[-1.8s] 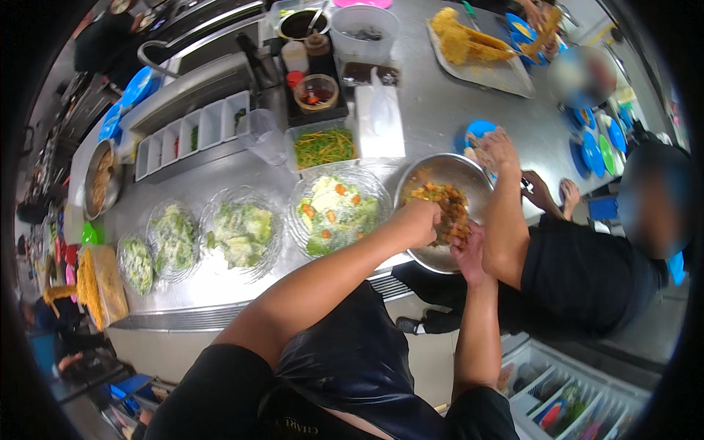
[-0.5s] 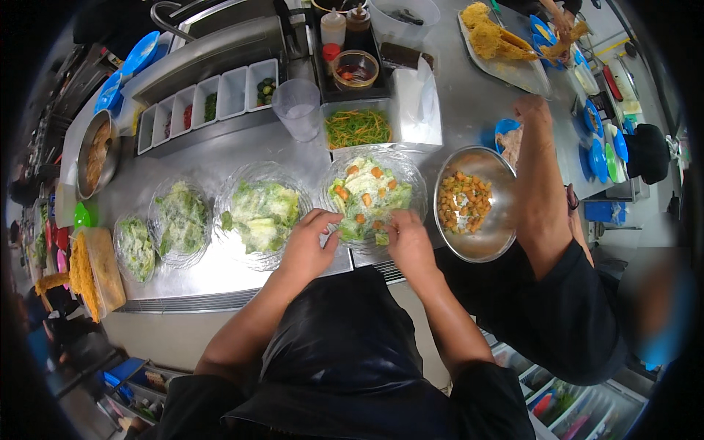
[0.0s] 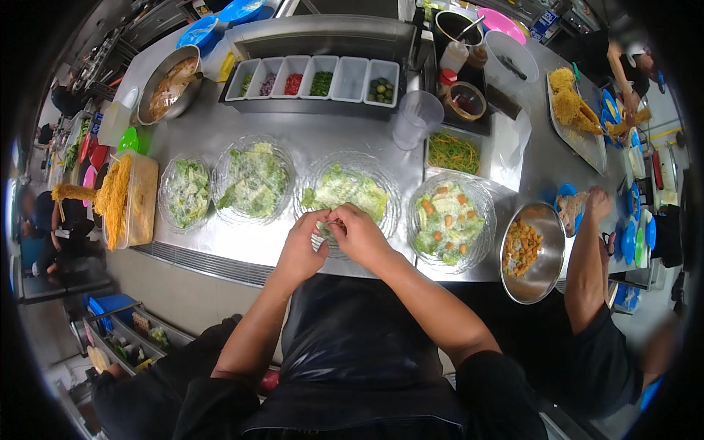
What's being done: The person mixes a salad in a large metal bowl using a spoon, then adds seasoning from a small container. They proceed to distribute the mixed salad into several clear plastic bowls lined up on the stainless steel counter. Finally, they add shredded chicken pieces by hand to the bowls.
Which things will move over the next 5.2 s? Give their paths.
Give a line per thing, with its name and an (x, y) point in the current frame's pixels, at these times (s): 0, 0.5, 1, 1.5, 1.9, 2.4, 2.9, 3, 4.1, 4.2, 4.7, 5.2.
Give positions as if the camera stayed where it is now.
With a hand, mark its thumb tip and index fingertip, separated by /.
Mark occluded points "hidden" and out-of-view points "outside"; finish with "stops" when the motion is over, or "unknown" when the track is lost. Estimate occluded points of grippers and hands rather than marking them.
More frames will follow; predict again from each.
handful of golden croutons: (329, 222) (361, 190) (385, 189) (367, 194) (366, 192) (345, 175) (358, 199) (358, 199) (358, 199) (358, 199) (358, 199) hidden
handful of golden croutons: hidden hidden hidden hidden hidden hidden hidden hidden (522, 261) (510, 255) (506, 254) (330, 191)
left hand: (328, 240)/(329, 215) (329, 220)/(329, 205) (332, 203)/(337, 190) (330, 213)/(336, 196) (315, 217)/(318, 200) (312, 224)/(314, 207) (312, 224)/(318, 209) (346, 227)/(356, 213) (524, 242)/(530, 233) (519, 244)/(526, 234) (316, 226)/(316, 213) (326, 222)/(323, 216)
right hand: (335, 228)/(336, 221) (366, 190)/(363, 180) (386, 193)/(379, 180) (381, 217)/(370, 199) (378, 210)/(369, 195) (349, 191)/(340, 175) (489, 229)/(495, 212) (519, 249)/(529, 234) (523, 261)/(526, 257) (514, 259)/(516, 253) (498, 259)/(502, 248) (335, 200)/(331, 194)

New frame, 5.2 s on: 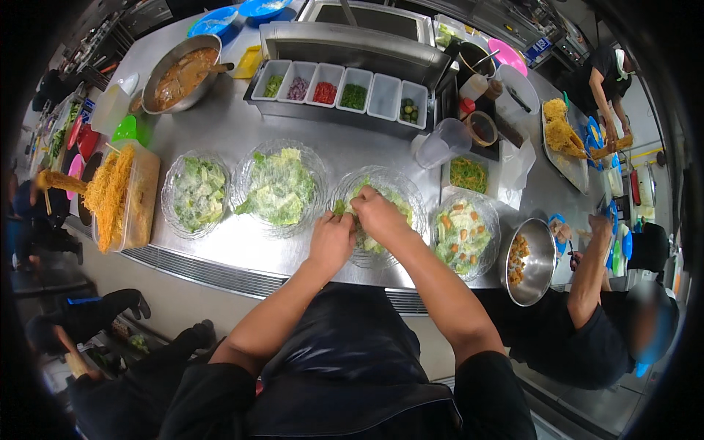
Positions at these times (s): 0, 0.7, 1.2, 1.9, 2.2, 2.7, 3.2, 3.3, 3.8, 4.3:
handful of golden croutons: (357, 202) (363, 234) (403, 214) (422, 227) hidden hidden hidden hidden hidden hidden
handful of golden croutons: hidden hidden hidden hidden (526, 249) (524, 252) (524, 248) (528, 256) (285, 203) (272, 193)
left hand: (350, 233)/(349, 227) (337, 233)/(339, 223) (356, 227)/(360, 216) (379, 192)/(389, 187) (383, 187)/(393, 176) (379, 235)/(384, 219) (366, 252)/(367, 234) (346, 254)/(344, 237) (287, 211)/(277, 202) (257, 203)/(261, 191)
right hand: (362, 212)/(358, 206) (367, 238)/(363, 228) (396, 218)/(400, 209) (416, 230)/(424, 220) (522, 242)/(525, 239) (555, 221)/(555, 221) (543, 232)/(546, 227) (526, 253)/(532, 244) (291, 210)/(281, 197) (283, 199)/(270, 189)

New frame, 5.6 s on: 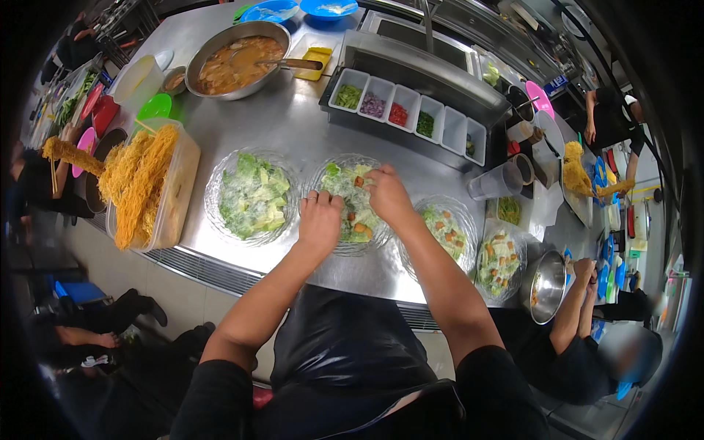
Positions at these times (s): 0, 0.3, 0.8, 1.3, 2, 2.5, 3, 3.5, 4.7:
handful of golden croutons: (361, 181) (378, 202) (351, 200) stops
handful of golden croutons: hidden hidden hidden (526, 274) hidden hidden (522, 296) (515, 262) (275, 179)
left hand: (334, 214)/(336, 207) (333, 211)/(336, 206) (319, 177)/(318, 165) (383, 249)/(387, 234) (535, 290)/(534, 287) (515, 292)/(514, 290) (539, 280)/(543, 277) (389, 266)/(390, 256) (233, 192)/(234, 178)
right hand: (373, 191)/(366, 175) (383, 205)/(376, 187) (513, 254)/(521, 244) (517, 281)/(523, 268) (537, 278)/(539, 276) (530, 289)/(529, 290) (521, 292)/(521, 298) (514, 260)/(510, 256) (280, 183)/(271, 174)

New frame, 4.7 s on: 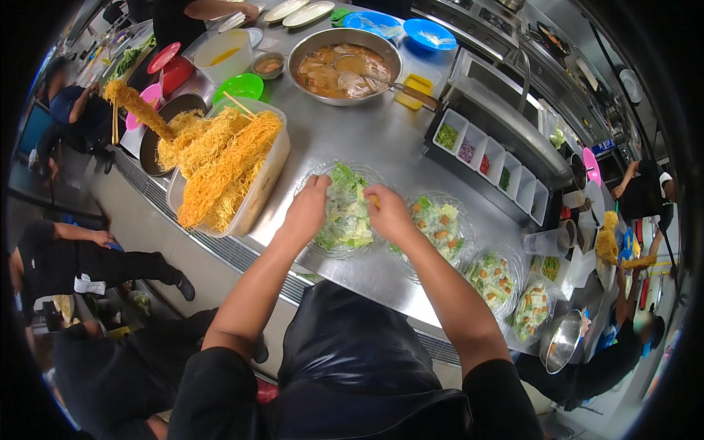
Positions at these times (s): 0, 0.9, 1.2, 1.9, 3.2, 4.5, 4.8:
handful of golden croutons: (372, 199) (356, 184) (342, 197) (342, 197) (342, 197) (342, 197) hidden
handful of golden croutons: hidden hidden hidden (543, 328) (540, 345) (368, 217) (361, 212)
left hand: (323, 200)/(328, 187) (306, 186)/(307, 180) (300, 178)/(297, 168) (557, 338)/(561, 334) (543, 337)/(541, 336) (344, 221)/(348, 214) (320, 220)/(324, 206)
right hand: (373, 203)/(365, 192) (356, 207)/(353, 194) (495, 270)/(511, 254) (545, 333)/(546, 328) (539, 350)/(540, 347) (366, 222)/(368, 211) (356, 221)/(361, 213)

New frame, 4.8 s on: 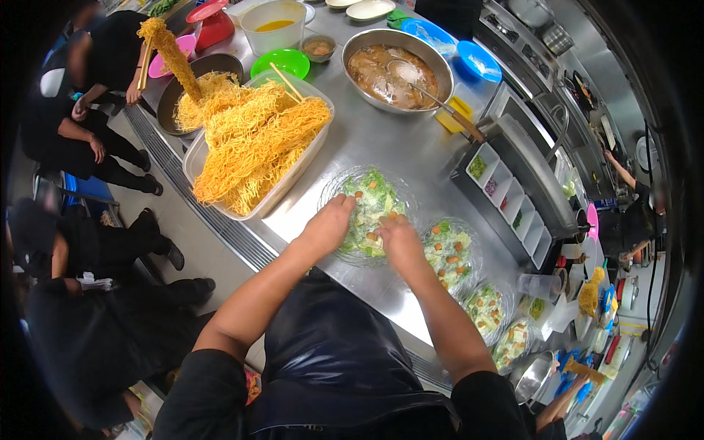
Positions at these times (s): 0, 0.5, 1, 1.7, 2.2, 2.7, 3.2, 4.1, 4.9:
handful of golden croutons: (384, 222) (375, 190) (369, 207) hidden hidden hidden hidden hidden hidden
handful of golden croutons: hidden hidden hidden hidden hidden (510, 370) (524, 369) (363, 208) (356, 235)
left hand: (343, 221)/(349, 208) (344, 221)/(352, 210) (339, 216)/(347, 206) (378, 193)/(372, 185) (326, 166)/(319, 156) (368, 228)/(363, 212) (369, 283)/(371, 268) (338, 223)/(340, 210) (336, 228)/(337, 221)
right hand: (378, 230)/(384, 222) (371, 208)/(375, 194) (364, 222)/(362, 209) (452, 310)/(459, 302) (524, 373)/(528, 370) (505, 377)/(509, 372) (522, 370)/(523, 372) (368, 216)/(365, 210) (357, 243)/(361, 235)

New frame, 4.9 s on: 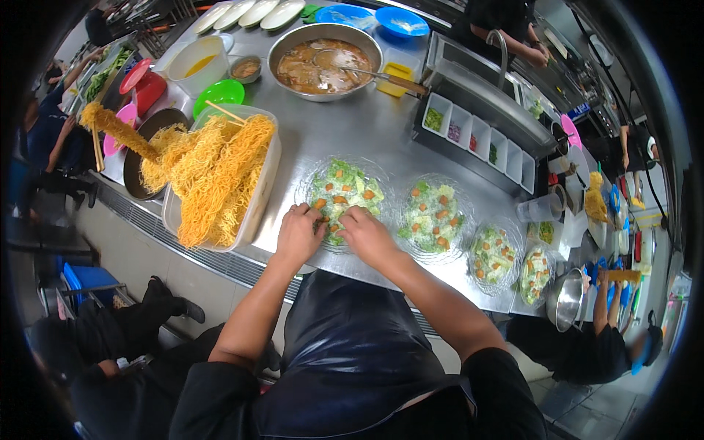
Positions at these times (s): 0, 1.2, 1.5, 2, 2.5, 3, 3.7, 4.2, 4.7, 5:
golden crouton: hidden (545, 305) (560, 305) (500, 265) hidden hidden hidden hidden hidden hidden
left hand: (321, 226)/(319, 219) (443, 284)/(447, 272) (461, 302)/(463, 290) (490, 299)/(489, 288) (432, 284)/(427, 272) (411, 257)/(411, 244) (412, 240)/(415, 229) (413, 231)/(417, 224) (388, 215)/(391, 205) (408, 231)/(410, 219)
right hand: (344, 232)/(345, 223) (544, 310)/(545, 309) (562, 305)/(562, 303) (498, 273)/(500, 265) (478, 250)/(480, 247) (458, 230)/(459, 219) (496, 276)/(499, 272) (487, 264)/(491, 258) (504, 257)/(509, 250) (560, 302)/(564, 296)

